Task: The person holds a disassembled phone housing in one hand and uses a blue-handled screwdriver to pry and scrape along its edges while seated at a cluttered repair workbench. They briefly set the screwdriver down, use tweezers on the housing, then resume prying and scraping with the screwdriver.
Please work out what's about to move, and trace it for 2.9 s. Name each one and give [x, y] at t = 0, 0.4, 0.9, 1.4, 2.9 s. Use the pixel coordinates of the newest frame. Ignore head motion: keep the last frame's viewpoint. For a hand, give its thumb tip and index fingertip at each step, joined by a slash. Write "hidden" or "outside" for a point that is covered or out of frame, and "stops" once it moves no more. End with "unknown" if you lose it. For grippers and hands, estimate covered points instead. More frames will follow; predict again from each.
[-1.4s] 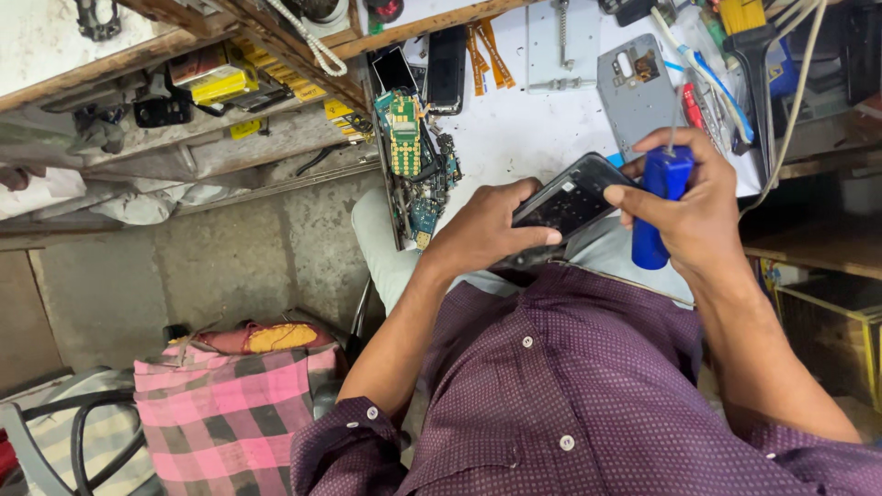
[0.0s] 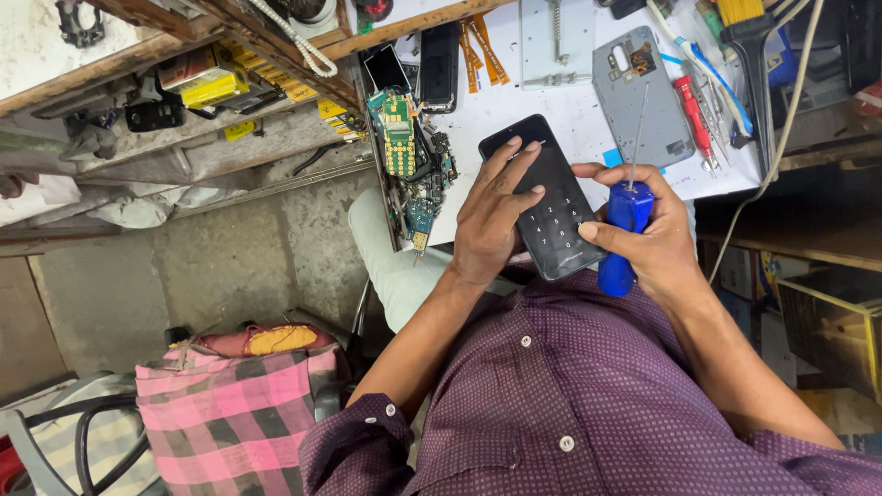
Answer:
black smartphone: [546, 197] [545, 196] [526, 179] [499, 167] [520, 189]
blue-handled screwdriver: [628, 214] [630, 212] [666, 219] [626, 275] [615, 218]
left hand: [537, 194]/[534, 192] [534, 191]/[535, 191] [543, 202]/[525, 179] [509, 173]/[502, 148] [528, 183]/[521, 165]
right hand: [584, 229]/[603, 181] [584, 227]/[607, 179] [663, 173]/[642, 164] [621, 240]/[586, 240] [603, 227]/[604, 200]

